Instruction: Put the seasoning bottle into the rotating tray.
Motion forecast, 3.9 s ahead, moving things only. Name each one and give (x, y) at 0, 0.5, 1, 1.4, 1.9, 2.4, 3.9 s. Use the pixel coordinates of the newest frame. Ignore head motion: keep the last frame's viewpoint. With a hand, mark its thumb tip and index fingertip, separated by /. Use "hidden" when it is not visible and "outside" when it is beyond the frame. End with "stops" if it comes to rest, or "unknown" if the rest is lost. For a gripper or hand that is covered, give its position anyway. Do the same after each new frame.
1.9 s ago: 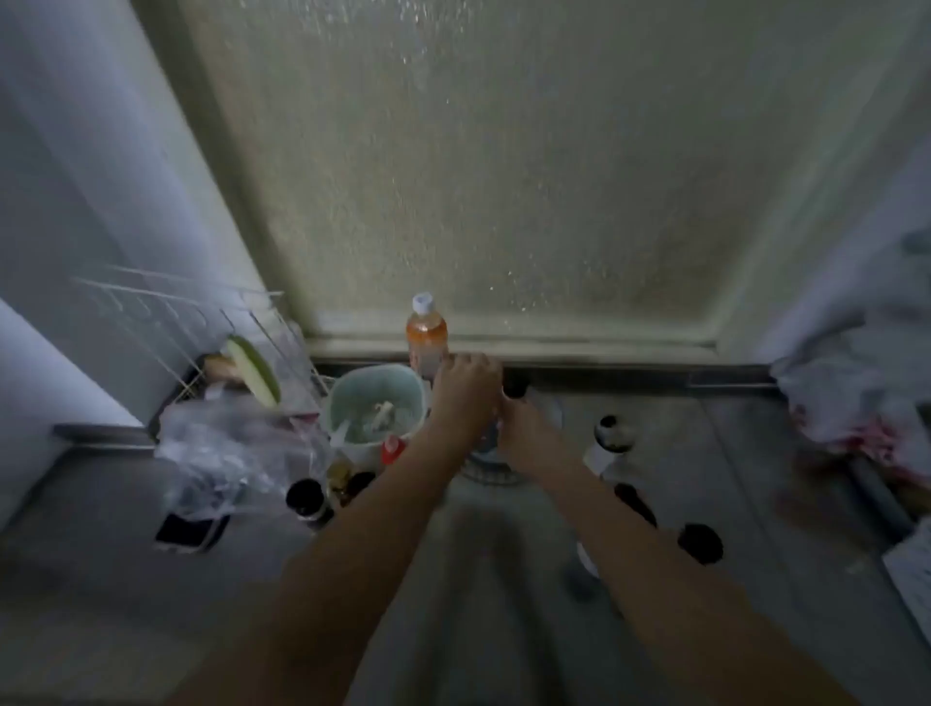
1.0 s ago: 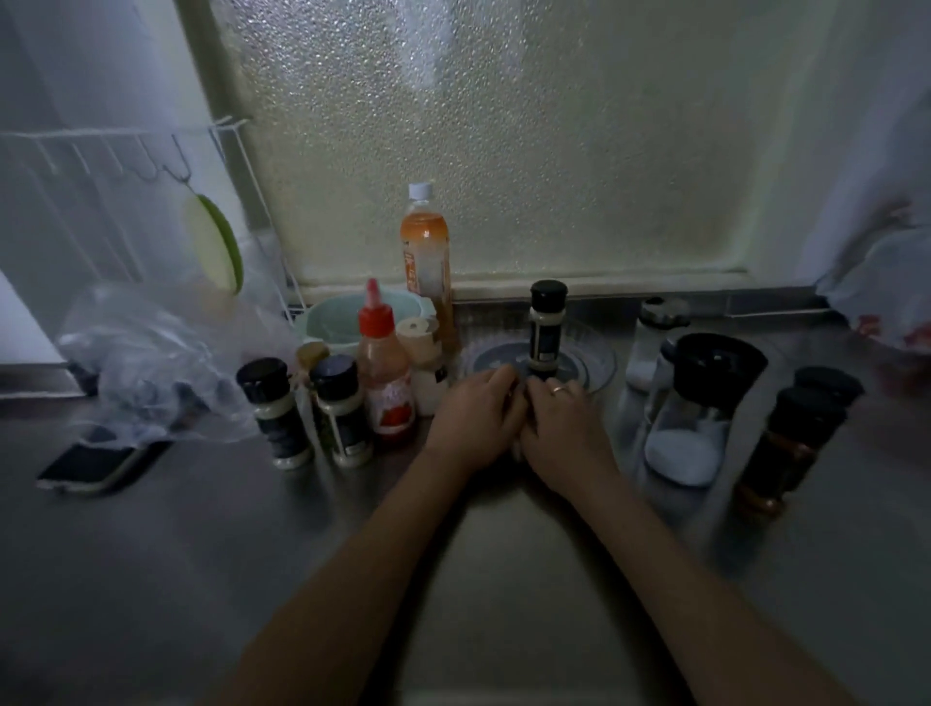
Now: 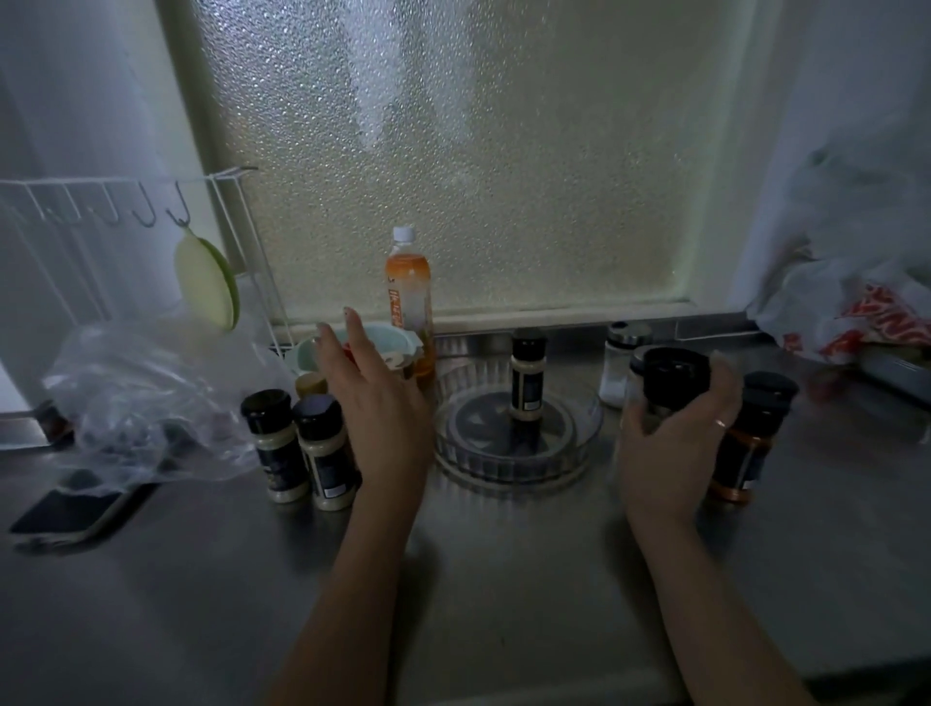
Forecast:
clear rotating tray: (514, 426) (514, 426) (514, 426) (514, 426) (512, 486) (513, 477) (529, 480)
red-capped sauce bottle: (381, 373) (387, 335) (500, 378) (517, 426) stops
salt grinder with wide black top: (669, 396) (668, 366) (560, 388) (591, 427) stops
beige-capped shaker: (403, 396) (403, 396) (403, 396) (403, 396) (395, 393) (403, 357) (542, 375)
black-capped pale spice bottle: (326, 451) (326, 451) (326, 451) (326, 451) (326, 451) (326, 451) (403, 343)
black-capped orange spice bottle: (746, 448) (746, 448) (746, 448) (746, 448) (746, 448) (746, 448) (620, 409)
left hand: (392, 378)/(353, 314) (392, 336)/(370, 280) (500, 339)/(473, 287) (465, 374)/(452, 346) (427, 408)/(379, 387) (429, 369)/(393, 348) (427, 335)/(393, 301)
right hand: (639, 388)/(715, 356) (628, 375)/(708, 342) (542, 391)/(610, 334) (544, 421)/(552, 429) (536, 493)/(559, 506) (549, 474)/(575, 506) (602, 407)/(607, 380)

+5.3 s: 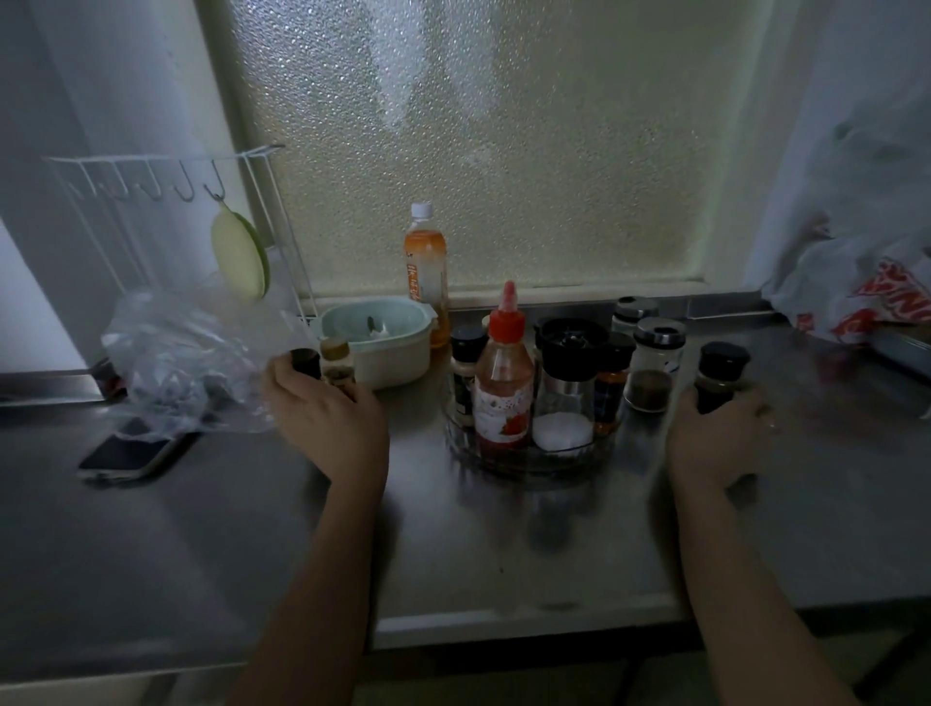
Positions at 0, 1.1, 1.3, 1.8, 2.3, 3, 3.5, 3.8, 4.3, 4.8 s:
small yellow-capped dark bottle: (337, 367) (337, 367) (337, 367) (337, 367) (337, 367) (337, 367) (352, 371) (350, 364) (468, 343) (697, 348)
steel-lidded jar of brown spice: (655, 365) (655, 365) (655, 365) (652, 360) (651, 358) (651, 327) (578, 371) (566, 381) (557, 382) (547, 384)
black-capped pale spice bottle: (304, 371) (379, 347) (416, 350) (474, 361) (469, 362) (465, 380) (455, 336) stops
black-capped brown spice bottle: (717, 381) (571, 396) (567, 407) (550, 402) stops
left hand: (342, 397)/(300, 358) (413, 349)/(383, 329) (442, 358)/(419, 350) (500, 378)/(471, 353) (480, 382)/(464, 357) (478, 403)/(459, 357) (378, 388)/(326, 365) (367, 373)/(351, 364) (479, 366)/(454, 336) (463, 387)/(459, 362)
right hand: (696, 388)/(750, 393) (558, 394)/(573, 379) (588, 390)/(568, 366) (629, 381)/(669, 356) (629, 370)/(686, 352) (621, 343)/(659, 334) (557, 394)/(584, 373) (545, 394)/(567, 374) (494, 344)/(517, 307) (706, 318)/(720, 303)

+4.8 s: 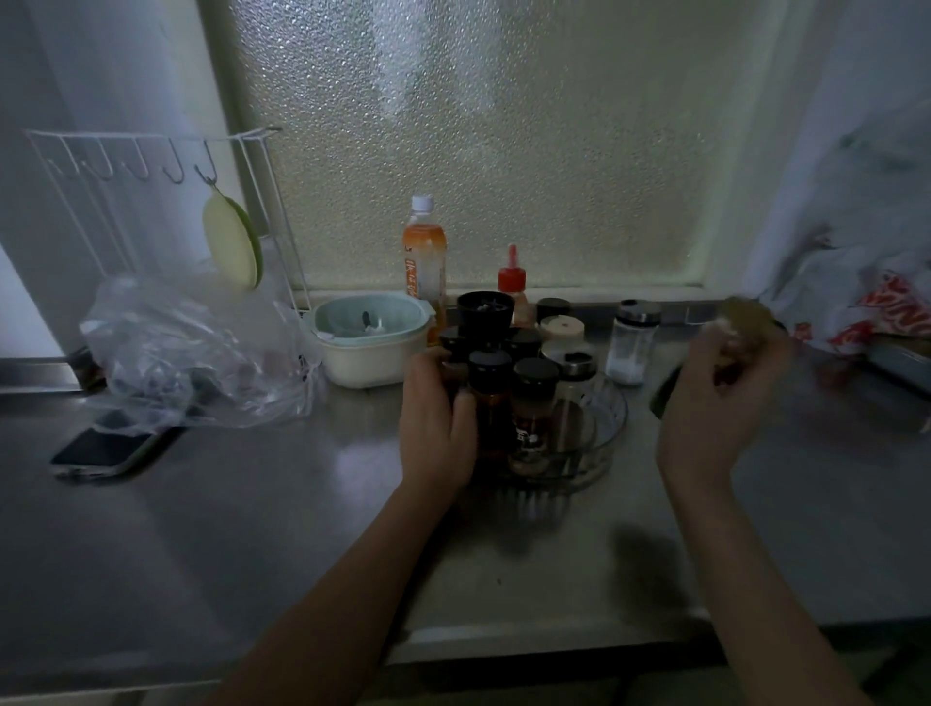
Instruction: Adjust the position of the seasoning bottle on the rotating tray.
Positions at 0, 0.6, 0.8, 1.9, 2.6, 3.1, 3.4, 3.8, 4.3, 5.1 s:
small yellow-capped dark bottle: (713, 357) (599, 398) (588, 403) (588, 403) (588, 403) (600, 383) (602, 383) (609, 375) (520, 381) (509, 398)
steel-lidded jar of brown spice: (575, 396) (575, 396) (575, 396) (575, 396) (575, 396) (575, 396) (575, 396) (575, 396) (579, 389) (587, 377)
steel-lidded jar of white seasoning: (631, 342) (631, 342) (631, 342) (644, 347) (598, 336) stops
black-capped orange spice bottle: (489, 396) (489, 396) (489, 396) (489, 396) (489, 396) (485, 356) (483, 339) (462, 342) stops
black-capped brown spice bottle: (532, 415) (532, 415) (532, 415) (532, 415) (532, 415) (514, 386) (514, 382) (518, 385) (505, 373) (486, 355)
left hand: (464, 388)/(460, 362) (438, 386)/(436, 375) (447, 394)/(451, 375) (441, 387)/(450, 368) (449, 362)/(445, 361) (512, 393)/(462, 348) (522, 408)/(480, 350) (568, 411)/(532, 357) (547, 396)/(514, 363) (533, 395)/(501, 367)
right hand: (720, 325)/(734, 311) (646, 359)/(624, 356) (641, 333)/(695, 310) (612, 350)/(633, 337) (613, 362)/(625, 325) (593, 372)/(610, 342) (584, 382)/(608, 335) (593, 360)/(620, 318) (541, 347)/(543, 330) (553, 398)/(606, 371)

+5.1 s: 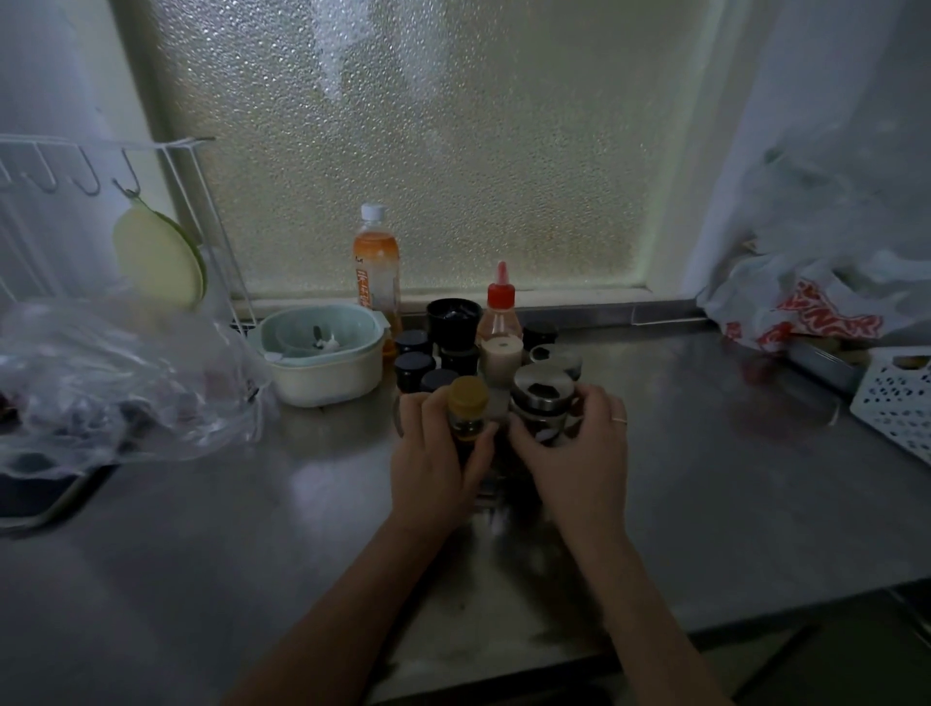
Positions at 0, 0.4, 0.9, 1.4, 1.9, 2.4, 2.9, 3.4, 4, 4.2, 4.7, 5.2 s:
beige-capped shaker: (500, 361) (500, 361) (500, 361) (500, 361) (500, 361) (500, 361) (499, 336) (527, 347) (496, 420) (493, 425) (516, 433) (529, 430)
small yellow-capped dark bottle: (467, 419) (478, 419) (493, 417) (540, 375) (552, 402) (484, 412) (487, 407) (432, 398) (440, 401) (437, 398) (391, 387) (352, 374)
steel-lidded jar of brown spice: (541, 408) (541, 411) (519, 408) stops
black-capped brown spice bottle: (439, 384) (439, 384) (447, 390) (460, 412) (488, 405) hidden hidden hidden hidden hidden (476, 374) (476, 374)
left hand: (490, 421)/(459, 393) (504, 428)/(474, 400) (501, 437)/(472, 393) (480, 430)/(443, 395) (502, 441)/(482, 421) (503, 437)/(480, 418) (503, 436)/(482, 409) (456, 408)/(441, 403) (466, 413)/(446, 401) (461, 411)/(445, 406) (423, 396)/(412, 389) (412, 375)/(401, 366)
right hand: (510, 420)/(560, 390) (534, 423)/(562, 391) (476, 420)/(501, 395) (537, 342)/(558, 331) (546, 375)/(565, 366) (506, 333)/(507, 313) (487, 344)/(484, 315) (543, 315)/(548, 273) (496, 405)/(502, 350) (495, 419)/(501, 365) (523, 422)/(518, 367) (443, 289)/(454, 273)

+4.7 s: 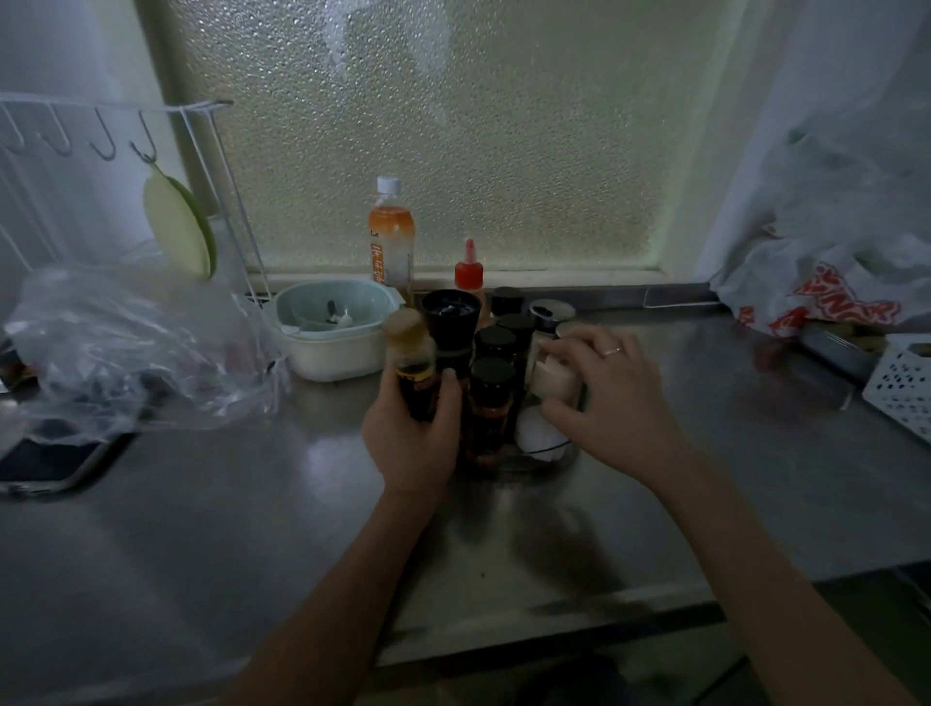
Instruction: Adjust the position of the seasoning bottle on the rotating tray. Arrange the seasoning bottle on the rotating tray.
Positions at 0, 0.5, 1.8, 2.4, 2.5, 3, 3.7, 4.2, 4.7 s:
red-capped sauce bottle: (470, 285) (470, 285) (461, 303) (446, 363) (446, 363) (444, 347) (439, 357) stops
beige-capped shaker: (548, 405) (572, 399) stops
small yellow-capped dark bottle: (413, 361) (371, 348) (360, 351) (401, 358) (407, 359) (541, 260) (488, 328) (483, 330) (583, 242)
left hand: (446, 370)/(433, 363) (431, 350)/(421, 341) (402, 370)/(390, 356) (432, 354)/(401, 366) (435, 355)/(400, 371) (459, 380)/(432, 380) (492, 413)/(471, 415) (527, 431)/(486, 448) (532, 436)/(510, 442)
right hand: (545, 398)/(538, 344) (464, 264)/(474, 249) (476, 218)/(476, 206) (441, 266)/(450, 245) (426, 298)/(427, 282) (536, 243)/(558, 218) (554, 286)/(545, 290) (469, 330)/(479, 314) (621, 175)/(633, 179)

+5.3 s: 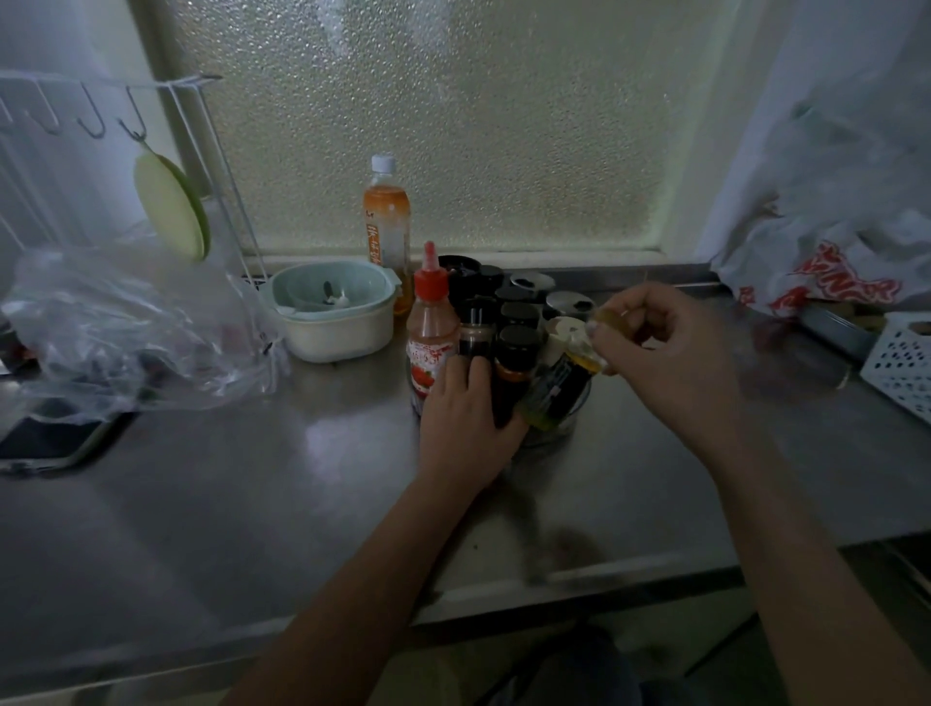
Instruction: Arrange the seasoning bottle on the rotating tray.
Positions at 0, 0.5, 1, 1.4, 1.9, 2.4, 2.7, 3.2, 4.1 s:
salt grinder with wide black top: (458, 274) (458, 274) (458, 274) (458, 274) (458, 274) (458, 274) (458, 274) (458, 274) (492, 269)
small yellow-capped dark bottle: (570, 373) (578, 383) (560, 364) (557, 365) (512, 377) (499, 377) (489, 377) (480, 374) (485, 359)
black-capped pale spice bottle: (489, 278) (489, 278) (489, 278) (489, 278) (489, 278) (500, 277) (537, 190) (516, 344) (516, 347)
black-capped pale spice bottle: (477, 332) (486, 300) stops
black-capped orange spice bottle: (514, 371) (509, 370) (511, 364) (478, 349) (472, 326) stops
left hand: (525, 401)/(491, 381) (518, 401)/(484, 380) (523, 400)/(487, 389) (483, 385)/(464, 349) (541, 399)/(500, 364) (523, 383)/(495, 382) (515, 381)/(486, 379) (505, 379)/(477, 363) (506, 370)/(481, 363)
right hand: (588, 321)/(600, 320) (593, 341)/(613, 335) (561, 334)/(578, 320) (541, 352)/(562, 326) (582, 240)/(576, 230) (482, 279)/(487, 275) (547, 139)/(550, 139) (492, 345)/(487, 325) (462, 257)/(470, 251)

